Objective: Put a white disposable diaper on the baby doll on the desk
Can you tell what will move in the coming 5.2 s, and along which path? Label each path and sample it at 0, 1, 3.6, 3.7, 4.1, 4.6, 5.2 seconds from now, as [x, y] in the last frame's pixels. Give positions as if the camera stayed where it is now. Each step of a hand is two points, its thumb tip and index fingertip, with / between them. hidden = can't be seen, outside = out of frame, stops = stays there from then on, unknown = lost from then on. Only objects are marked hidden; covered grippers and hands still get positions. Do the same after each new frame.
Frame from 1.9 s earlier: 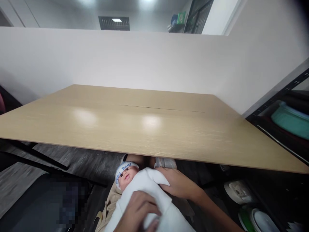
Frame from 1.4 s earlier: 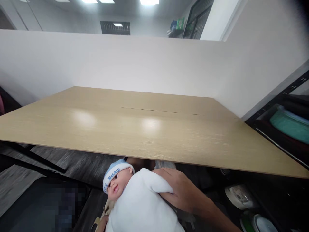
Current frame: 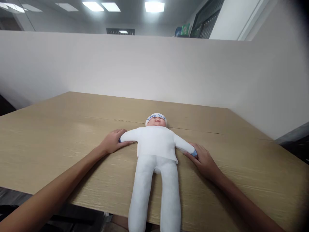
baby doll in white outfit: [156, 147] [156, 118] [156, 125] [156, 125] [156, 125] [157, 121] [156, 110]
white disposable diaper: hidden hidden outside [151, 226] [151, 216] [155, 209] [154, 186]
left hand: [132, 142]/[128, 136] [133, 119]/[130, 114] unknown
right hand: [185, 151]/[185, 147] [181, 125]/[181, 120] outside/[170, 218] [148, 227]/[152, 194] [140, 207]/[143, 179] [140, 208]/[143, 179] [142, 174]/[144, 155]

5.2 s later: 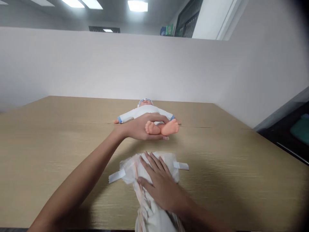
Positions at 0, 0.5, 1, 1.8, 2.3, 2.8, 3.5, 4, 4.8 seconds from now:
baby doll in white outfit: [146, 111] [151, 109] [149, 108] [147, 121] [147, 120] [146, 114] [146, 114] [148, 126] [148, 127]
white disposable diaper: [151, 188] [148, 164] [146, 146] [147, 148] [147, 148] [147, 145] [147, 122] [149, 139] [150, 146]
left hand: [168, 141]/[167, 131] [162, 121]/[164, 114] [161, 121]/[163, 114] [127, 156]/[135, 147] [122, 155]/[137, 153] [138, 155]/[138, 148] [143, 108]/[142, 111] [137, 123]/[139, 124] [166, 136]/[162, 129]

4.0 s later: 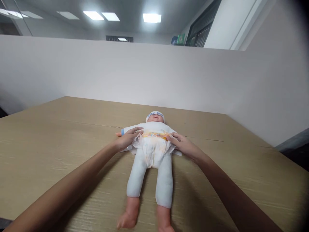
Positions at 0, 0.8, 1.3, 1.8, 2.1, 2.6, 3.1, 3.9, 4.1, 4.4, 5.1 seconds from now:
white disposable diaper: [154, 148] [155, 155] [152, 153] [156, 153] [151, 150] [150, 152] [152, 152] [153, 153] [153, 155] [154, 153] [153, 150]
left hand: [144, 130]/[145, 131] [173, 146]/[168, 139] [170, 150]/[167, 139] [159, 144]/[161, 133] [131, 143]/[129, 141] [129, 137]/[126, 144] [142, 130]/[143, 131] [148, 173]/[146, 174] [149, 175]/[144, 171] [151, 166]/[142, 167] [149, 163]/[145, 164]
right hand: [166, 136]/[165, 138] [177, 153]/[183, 158] [163, 138]/[167, 141] [168, 152]/[163, 139] [162, 138]/[155, 132] [140, 142]/[141, 137] [146, 132]/[142, 125] [156, 179]/[152, 180] [162, 179]/[158, 178] [159, 169]/[160, 173] [158, 168]/[156, 165]

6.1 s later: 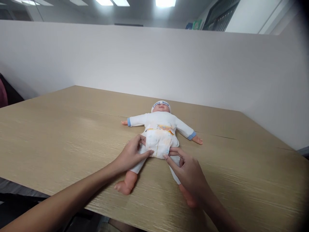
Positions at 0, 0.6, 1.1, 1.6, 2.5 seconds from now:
baby doll in white outfit: [160, 125] [160, 125] [160, 125] [162, 127] outside
left hand: [152, 151]/[147, 144] [151, 142]/[151, 142] [140, 130]/[138, 125] [145, 122]/[142, 118] outside
right hand: [165, 154]/[167, 153] [167, 150]/[169, 151] [187, 142]/[189, 139] [180, 128]/[181, 126] outside

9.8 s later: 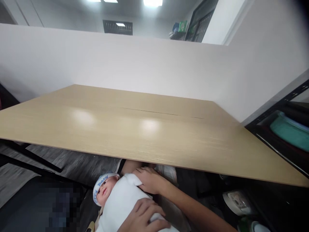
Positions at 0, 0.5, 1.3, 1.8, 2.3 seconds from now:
baby doll in white outfit: [127, 203] [137, 211] [154, 161] [154, 129] [154, 112]
left hand: [158, 229]/[161, 224] [121, 224]/[117, 191] [129, 148]/[128, 141] [136, 124]/[134, 120] [138, 109]/[135, 105]
right hand: [137, 183]/[134, 177] [160, 199]/[145, 181] [180, 156]/[180, 151] [171, 127]/[173, 128] [170, 114]/[171, 111]

